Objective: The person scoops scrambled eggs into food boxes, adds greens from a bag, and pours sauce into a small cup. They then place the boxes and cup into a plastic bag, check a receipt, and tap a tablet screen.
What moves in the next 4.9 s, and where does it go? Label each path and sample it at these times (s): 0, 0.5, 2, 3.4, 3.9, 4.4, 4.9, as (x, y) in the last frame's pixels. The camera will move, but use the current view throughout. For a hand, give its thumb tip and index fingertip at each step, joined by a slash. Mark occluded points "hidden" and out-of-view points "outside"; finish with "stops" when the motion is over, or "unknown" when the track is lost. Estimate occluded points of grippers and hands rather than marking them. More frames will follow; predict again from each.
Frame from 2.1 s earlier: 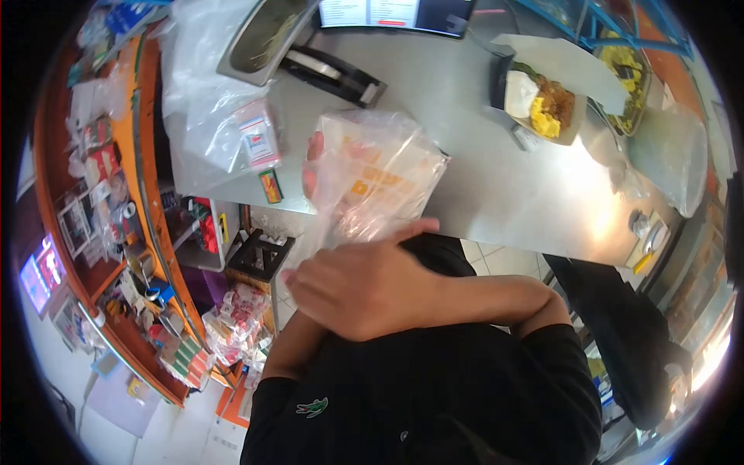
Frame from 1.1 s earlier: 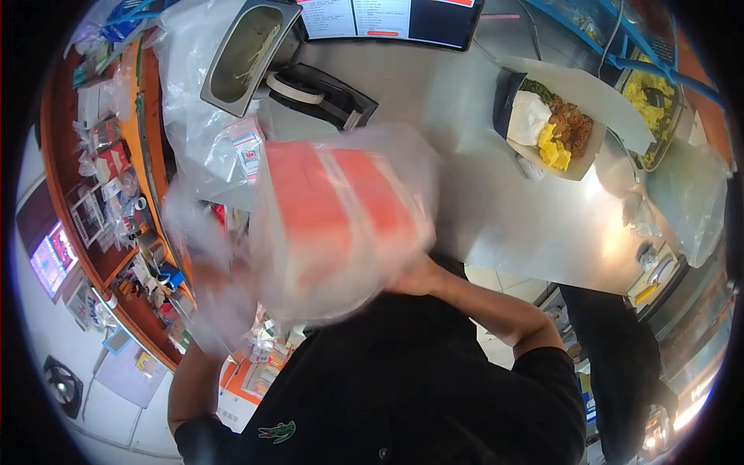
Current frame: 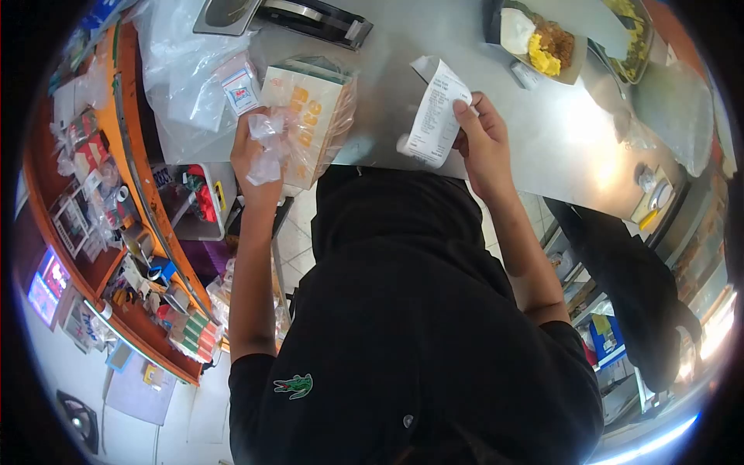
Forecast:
food boxes in clear plastic bag: (306, 121) (306, 133) (316, 108) (264, 120) (305, 108) (314, 111) (318, 130)
white paper receipt: (436, 113) (401, 112) (367, 143) stops
left hand: (283, 132)/(278, 118) (277, 156)/(280, 142) (296, 137)/(299, 114) (290, 122)/(286, 116) (296, 119)/(296, 111) (301, 124)/(299, 113) (303, 131)/(298, 113)
right hand: (459, 101)/(450, 106) (407, 113)/(413, 113) outside (309, 132)/(310, 127) (310, 123)/(309, 107) (313, 126)/(308, 110) (388, 98)/(387, 90)

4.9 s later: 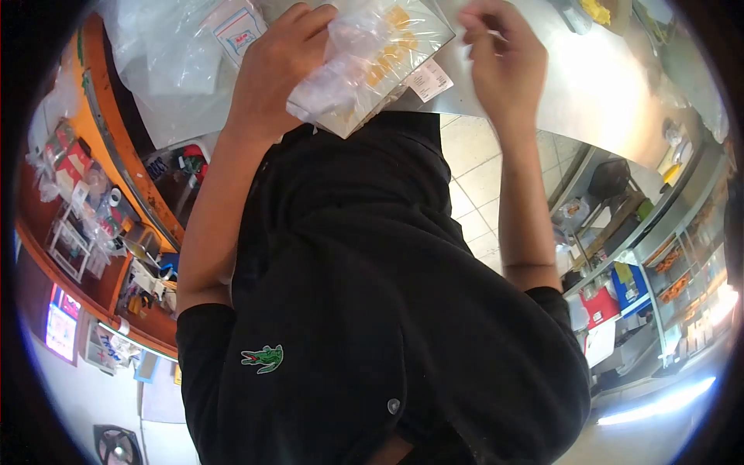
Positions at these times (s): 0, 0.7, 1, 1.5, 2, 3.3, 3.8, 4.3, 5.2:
food boxes in clear plastic bag: (374, 58) (405, 71) (405, 71) (405, 71) (405, 71) (348, 30) (345, 31) (332, 35) (101, 118)
white paper receipt: (429, 79) (500, 123) (455, 162) (405, 282) (357, 259) (373, 124) (374, 97) (383, 100) (120, 159)
left hand: (350, 62)/(343, 38) (502, 39)/outside (334, 18)/outside (218, 280)/(179, 35) (149, 234)/(140, 69) (367, 69)/(304, 76) (373, 77)/(303, 76) (367, 70)/(252, 93) (93, 234)/(79, 218)
right hand: (463, 23)/(463, 13) (504, 191)/(518, 132) (537, 125)/(511, 12) outside outside outside outside (385, 42)/outside (95, 174)/(87, 120)

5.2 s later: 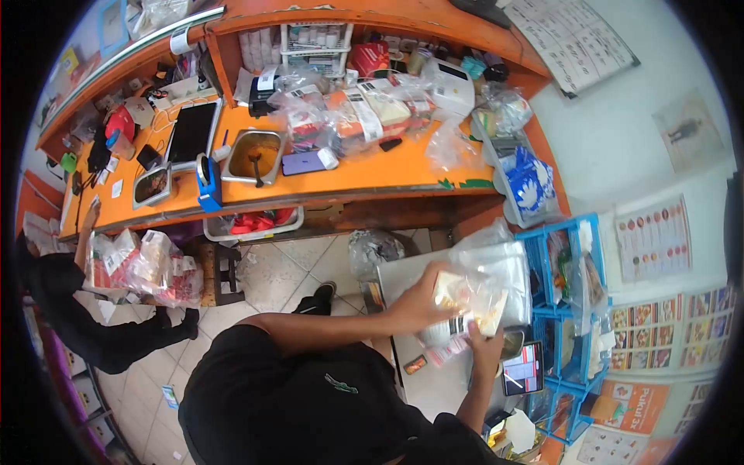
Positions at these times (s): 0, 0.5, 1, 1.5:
food boxes in clear plastic bag: (470, 300) (394, 148) stops
white paper receipt: (458, 329) (387, 165) stops
left hand: (454, 311)/(446, 264) (356, 140)/(359, 137) (344, 257)/(347, 253) (406, 372)/(398, 373)
right hand: (471, 323)/(486, 314) (424, 161)/(437, 169) (416, 176)/(415, 182) (403, 392)/(392, 389)

